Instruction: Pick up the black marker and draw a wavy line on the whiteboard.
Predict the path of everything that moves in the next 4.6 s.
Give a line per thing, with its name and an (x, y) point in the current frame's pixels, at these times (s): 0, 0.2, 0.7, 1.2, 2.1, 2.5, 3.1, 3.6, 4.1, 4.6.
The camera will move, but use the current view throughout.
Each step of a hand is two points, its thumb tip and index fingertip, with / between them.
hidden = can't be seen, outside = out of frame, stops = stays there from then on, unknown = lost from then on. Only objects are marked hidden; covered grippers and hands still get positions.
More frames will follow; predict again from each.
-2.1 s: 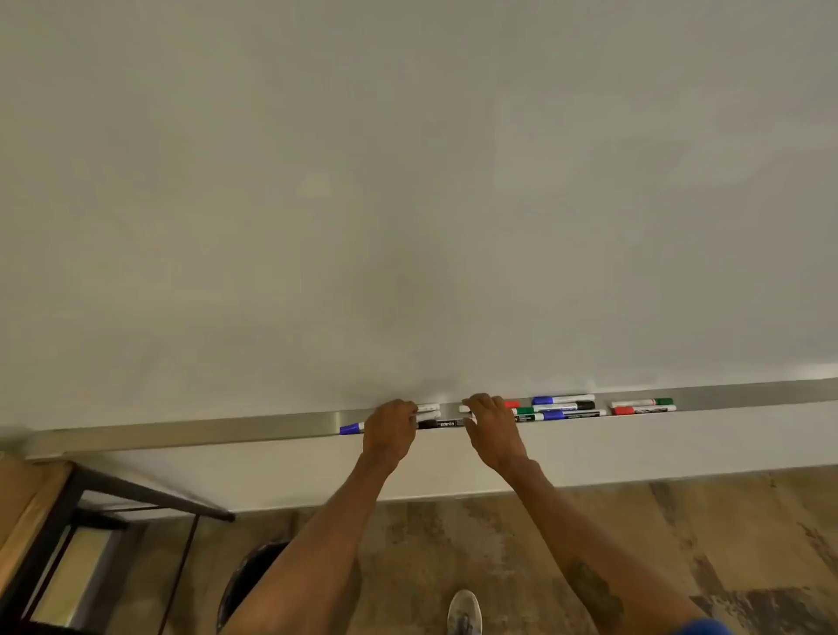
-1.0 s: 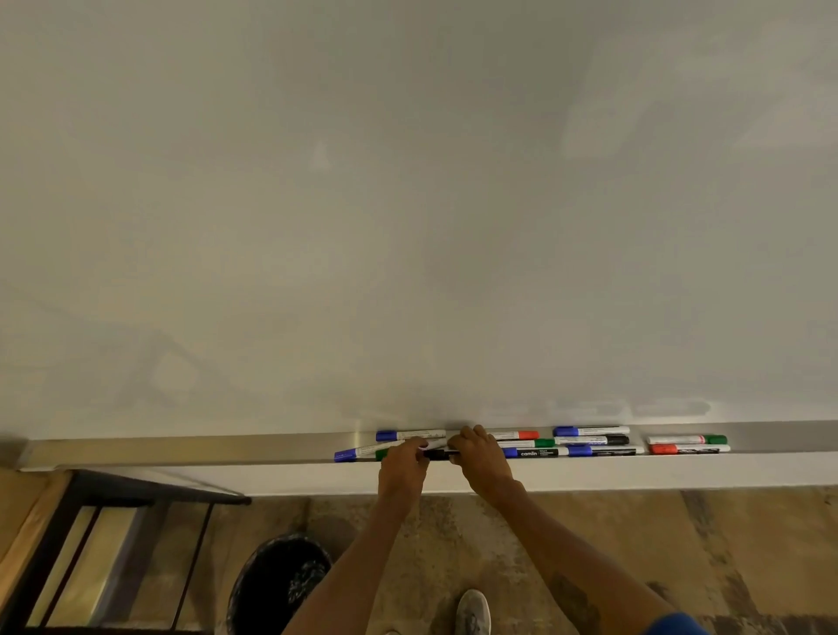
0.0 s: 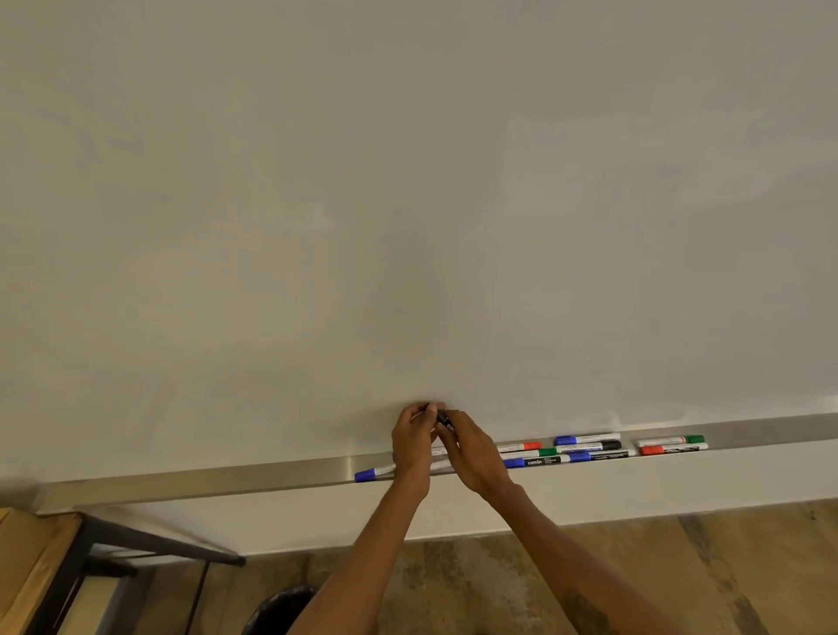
black marker: (443, 418) (446, 415) (445, 378) (485, 317) (549, 19) outside outside (457, 81) outside (520, 103)
black marker cap: (428, 410) (428, 395) (426, 348) (423, 284) outside outside outside outside outside outside
left hand: (433, 409)/(436, 405) (431, 400)/(436, 396) (425, 356)/(432, 353) (425, 283)/(424, 270) outside outside outside outside outside outside
right hand: (443, 423)/(440, 414) (439, 414)/(442, 407) (433, 374)/(440, 378) (476, 318)/(485, 275) outside outside outside (449, 59)/(463, 21) outside (504, 92)/(504, 61)

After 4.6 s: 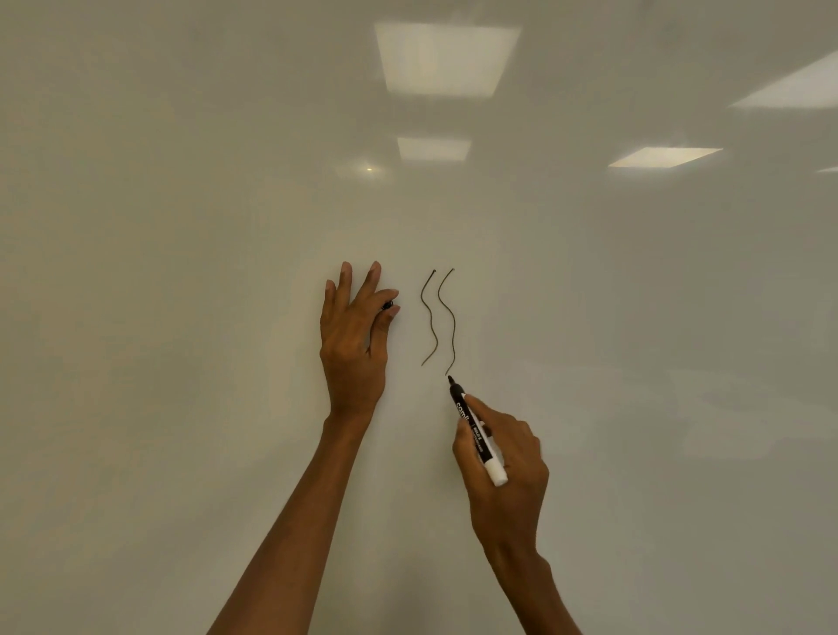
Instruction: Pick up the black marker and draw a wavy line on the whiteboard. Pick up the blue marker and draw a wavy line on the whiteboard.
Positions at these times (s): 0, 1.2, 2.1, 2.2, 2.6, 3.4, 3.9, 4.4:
black marker: (478, 433) (448, 440) (453, 478) (435, 492) (321, 563) outside outside outside
black marker cap: (388, 305) (376, 407) (416, 462) (396, 476) (283, 554) outside outside outside
left hand: (392, 307)/(389, 290) (366, 415)/(366, 396) (410, 472)/(411, 455) (388, 491)/(386, 473) (266, 572)/(262, 564) outside outside outside
right hand: (470, 422)/(469, 403) (466, 448)/(447, 439) (486, 490)/(468, 480) (475, 508)/(462, 498) (375, 593)/(374, 582) outside outside outside

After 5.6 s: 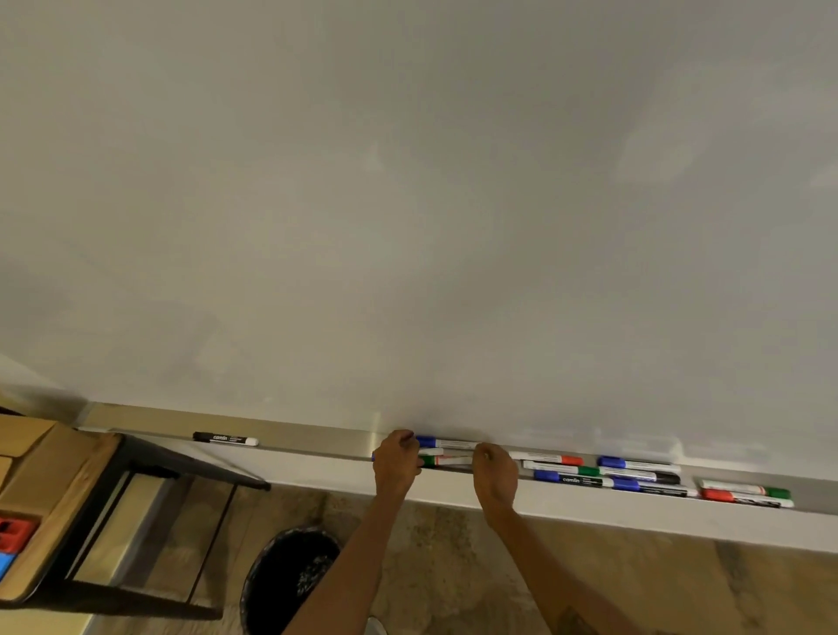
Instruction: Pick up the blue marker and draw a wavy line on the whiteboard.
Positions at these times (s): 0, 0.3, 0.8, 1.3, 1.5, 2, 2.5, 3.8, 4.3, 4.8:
blue marker: (446, 444) (453, 441) (492, 424) (587, 409) (636, 372) (710, 280) outside hidden outside hidden
blue marker cap: (426, 441) (431, 439) (467, 421) (575, 393) (629, 356) (712, 249) outside outside outside outside
left hand: (412, 442)/(415, 437) (419, 440)/(425, 436) (458, 417)/(447, 410) (565, 383)/(555, 364) (633, 347)/(637, 319) (719, 175)/(736, 162) outside outside outside outside
right hand: (483, 449)/(473, 454) (487, 449)/(483, 445) (531, 434)/(530, 425) (571, 410)/(571, 386) (607, 370)/(603, 365) (680, 248)/(651, 264) outside unknown

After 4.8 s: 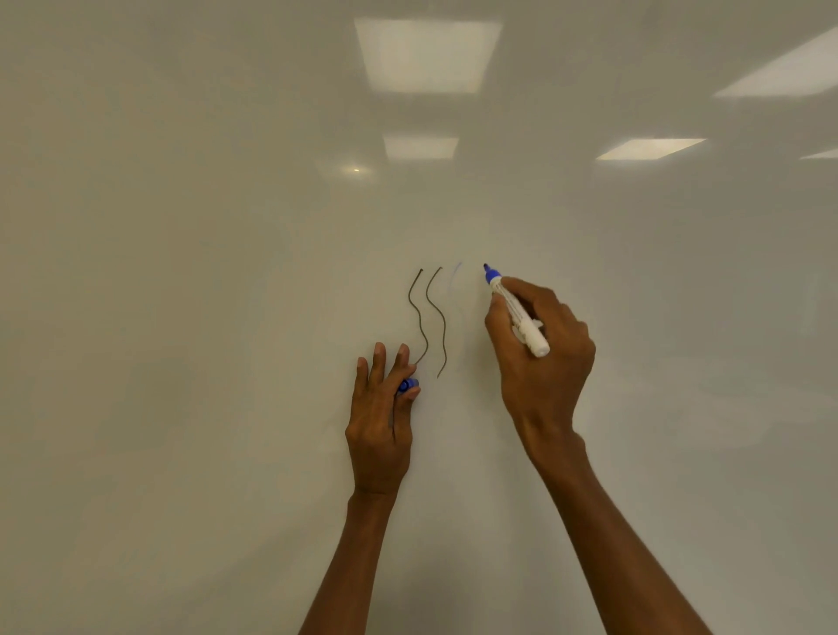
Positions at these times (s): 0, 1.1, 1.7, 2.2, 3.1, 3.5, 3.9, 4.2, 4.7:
blue marker: (517, 313) (542, 345) (518, 309) (519, 411) (584, 375) (598, 311) (593, 357) (587, 416) (621, 341)
right hand: (499, 297)/(509, 281) (527, 331)/(538, 311) (505, 299)/(513, 288) (504, 397)/(507, 391) (566, 365)/(572, 343) (585, 304)/(592, 282) (579, 353)/(585, 333) (564, 415)/(569, 397) (608, 336)/(612, 311)

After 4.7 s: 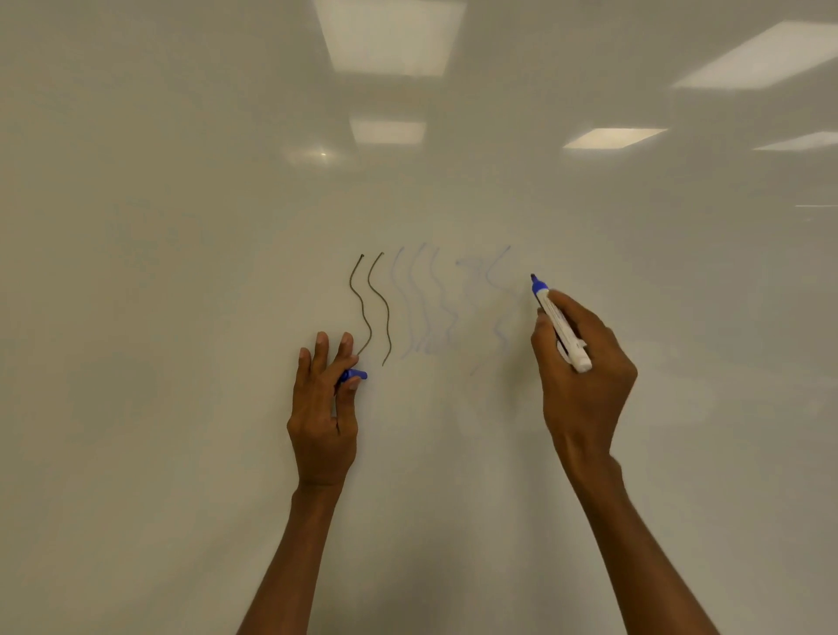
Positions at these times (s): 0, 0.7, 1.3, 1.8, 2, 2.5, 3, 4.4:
blue marker: (562, 326) (561, 411) (602, 347) (597, 368) (593, 409) (547, 399) (520, 368) (502, 484)
right hand: (549, 321)/(553, 296) (551, 407)/(551, 387) (585, 336)/(592, 317) (588, 362)/(589, 345) (583, 402)/(578, 384) (529, 393)/(528, 371) (508, 364)/(517, 345) (499, 475)/(501, 461)

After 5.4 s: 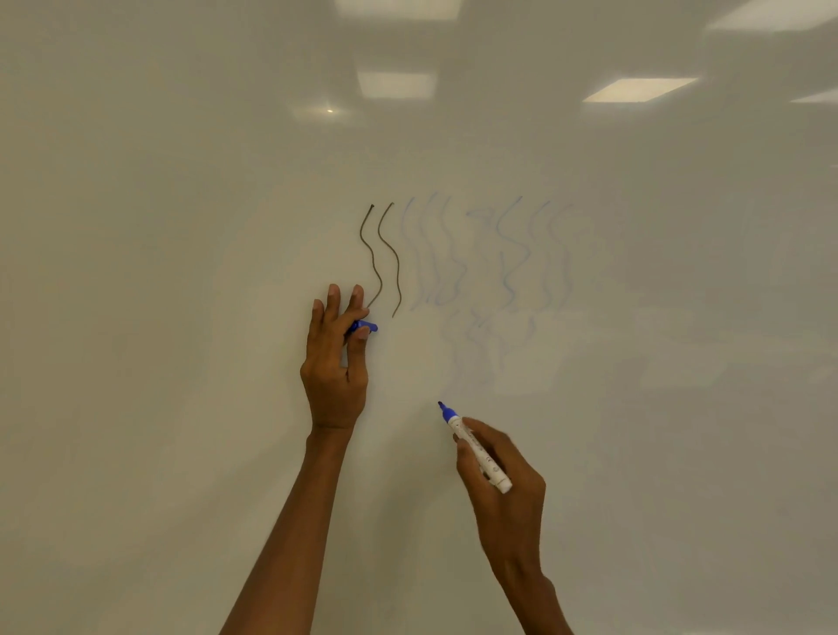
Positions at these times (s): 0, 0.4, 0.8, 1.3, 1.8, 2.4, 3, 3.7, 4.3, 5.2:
blue marker: (475, 448) (480, 432) (460, 440) (442, 446) (404, 474) outside outside outside outside hidden
blue marker cap: (364, 327) (377, 358) (405, 416) (429, 445) (388, 486) outside outside hidden hidden hidden
left hand: (359, 324)/(354, 304) (360, 358)/(371, 345) (389, 413)/(397, 400) (408, 440)/(415, 425) (370, 481)/(375, 464) outside outside outside outside outside
right hand: (465, 447)/(463, 432) (497, 439)/(474, 425) (483, 449)/(466, 439) (480, 466)/(469, 452) (440, 494)/(423, 487) outside outside outside outside outside

